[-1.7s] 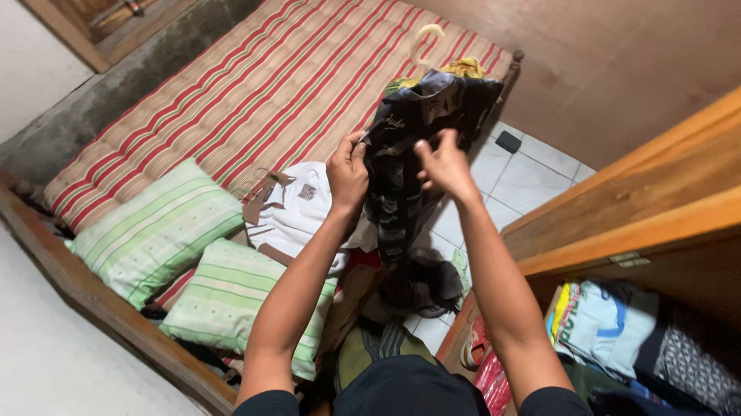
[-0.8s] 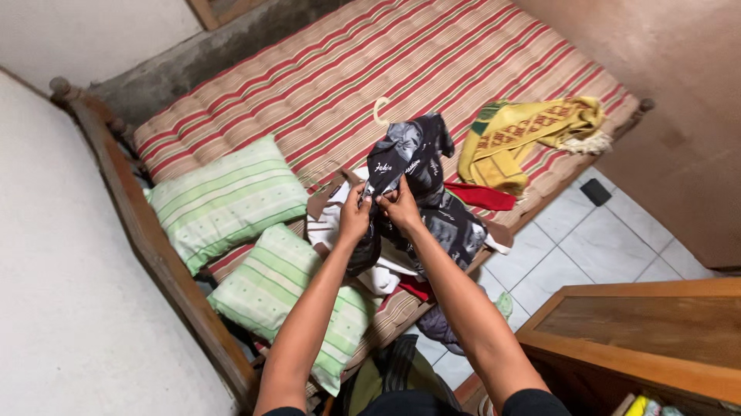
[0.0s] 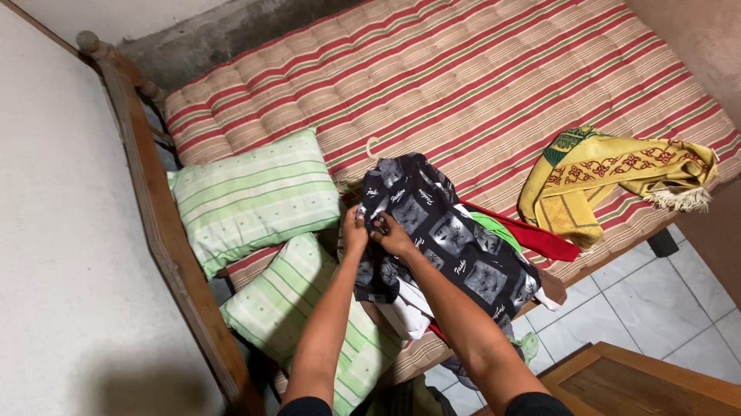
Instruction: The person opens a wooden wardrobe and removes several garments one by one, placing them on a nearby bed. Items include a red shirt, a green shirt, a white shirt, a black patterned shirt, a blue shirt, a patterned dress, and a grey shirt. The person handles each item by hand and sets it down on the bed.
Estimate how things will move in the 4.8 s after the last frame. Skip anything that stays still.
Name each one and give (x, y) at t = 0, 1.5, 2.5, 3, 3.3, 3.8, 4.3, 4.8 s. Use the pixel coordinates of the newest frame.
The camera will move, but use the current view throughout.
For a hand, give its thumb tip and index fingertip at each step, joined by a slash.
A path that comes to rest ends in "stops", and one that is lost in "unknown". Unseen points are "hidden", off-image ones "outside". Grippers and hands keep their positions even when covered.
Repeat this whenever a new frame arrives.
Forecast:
black patterned shirt on a hanger: (434, 237) (436, 243) (439, 259) stops
left hand: (361, 208)/(361, 199) (413, 235)/(404, 218) (574, 360)/(581, 332) outside outside outside unknown
right hand: (369, 232)/(378, 207) (420, 237)/(424, 221) (608, 384)/(631, 371) outside outside outside unknown

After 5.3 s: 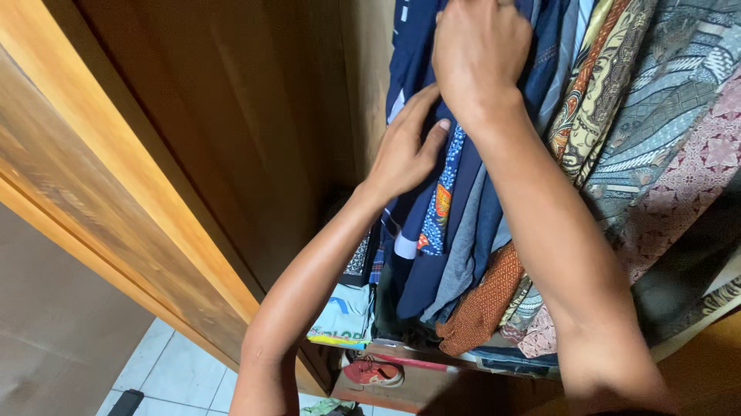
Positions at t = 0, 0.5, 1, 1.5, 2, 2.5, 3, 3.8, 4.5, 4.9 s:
navy shirt on a teal hanger: (417, 116) (426, 123) (396, 129) (376, 174) (358, 210) (347, 238) (320, 268) (298, 396) outside outside
left hand: (446, 123)/(440, 84) (439, 112)/(428, 75) (402, 113)/(380, 72) (344, 151)/(337, 134) (311, 178)/(304, 164) (322, 213)/(312, 204) (294, 276)/(280, 259) outside outside outside
right hand: (440, 13)/(457, 12) (442, 10)/(435, 19) (420, 8)/(409, 5) (394, 105)/(384, 100) (383, 190)/(377, 179) (371, 253)/(366, 242) (344, 313)/(340, 294) outside outside outside

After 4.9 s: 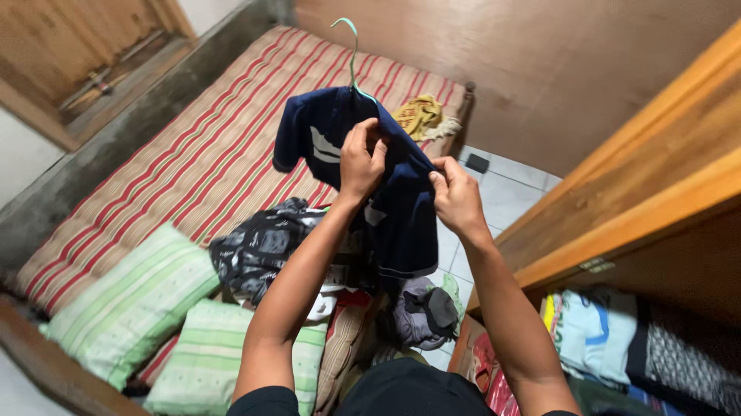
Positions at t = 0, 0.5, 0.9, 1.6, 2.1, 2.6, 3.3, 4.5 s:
navy shirt on a teal hanger: (388, 179) (363, 213) (350, 217) (297, 229) (301, 236) (288, 233) (288, 239) (277, 252)
left hand: (383, 138)/(376, 121) (297, 176)/(291, 152) (290, 200)/(290, 182) (265, 221)/(260, 215) (248, 239)/(243, 237) (232, 247)/(221, 242) (252, 261)/(235, 256) (340, 226)/(329, 211)
right hand: (431, 172)/(429, 167) (415, 158)/(412, 152) (383, 150)/(384, 138) (297, 199)/(300, 181) (267, 222)/(263, 219) (248, 245)/(244, 226) (255, 258)/(252, 246) (348, 220)/(348, 207)

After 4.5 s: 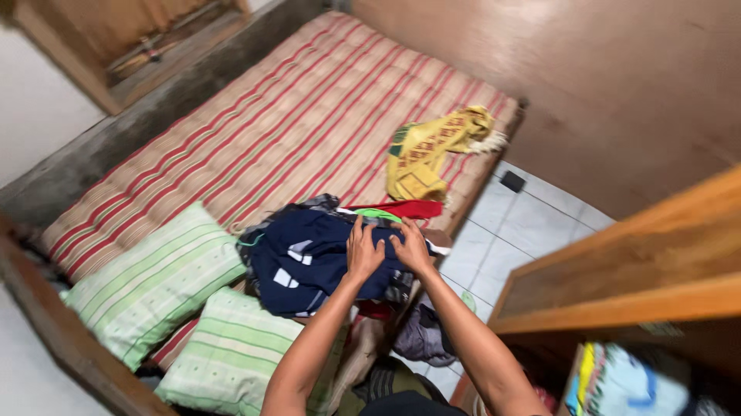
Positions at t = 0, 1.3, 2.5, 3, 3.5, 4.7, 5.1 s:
left hand: (382, 242)/(372, 224) (670, 348)/(697, 326) outside unknown
right hand: (392, 236)/(393, 223) (710, 354)/(737, 350) unknown

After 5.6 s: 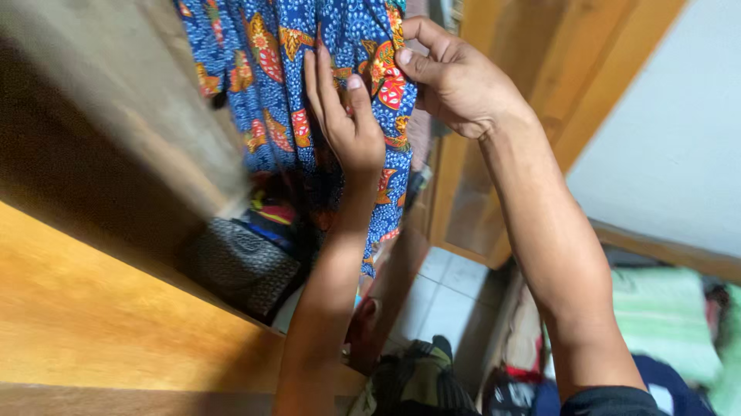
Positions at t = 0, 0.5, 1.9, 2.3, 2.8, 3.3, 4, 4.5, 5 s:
blue and orange batik garment on a hanger: (318, 116) (405, 149) (594, 201) (622, 278) (627, 361) (638, 396) (633, 406) (617, 398) (626, 403)
left hand: (352, 81)/(321, 47) (472, 128)/(440, 90) (609, 238)/(607, 194) (629, 303)/(633, 258) (668, 392)/(688, 359) outside/(688, 406) outside outside outside/(672, 413)
right hand: (398, 47)/(383, 38) (548, 132)/(534, 120) (685, 277)/(682, 270) (699, 360)/(697, 348) outside outside outside outside outside

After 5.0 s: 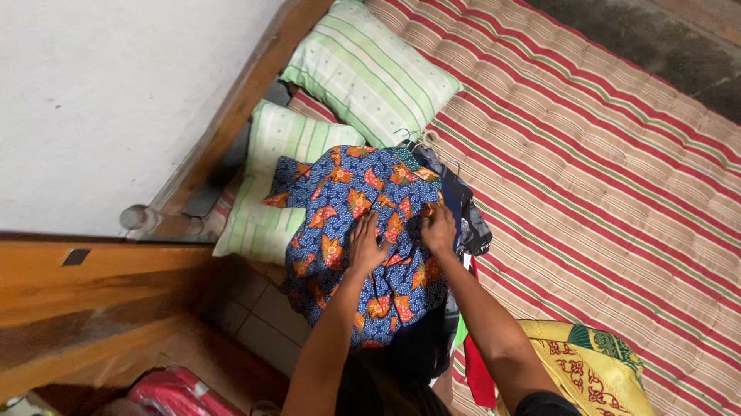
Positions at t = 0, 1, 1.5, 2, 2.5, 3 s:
blue and orange batik garment on a hanger: (365, 237) (360, 267) stops
left hand: (387, 240)/(373, 212) (292, 335)/(249, 319) outside outside outside unknown
right hand: (426, 219)/(433, 205) (301, 293)/(294, 276) outside/(165, 410) outside outside unknown

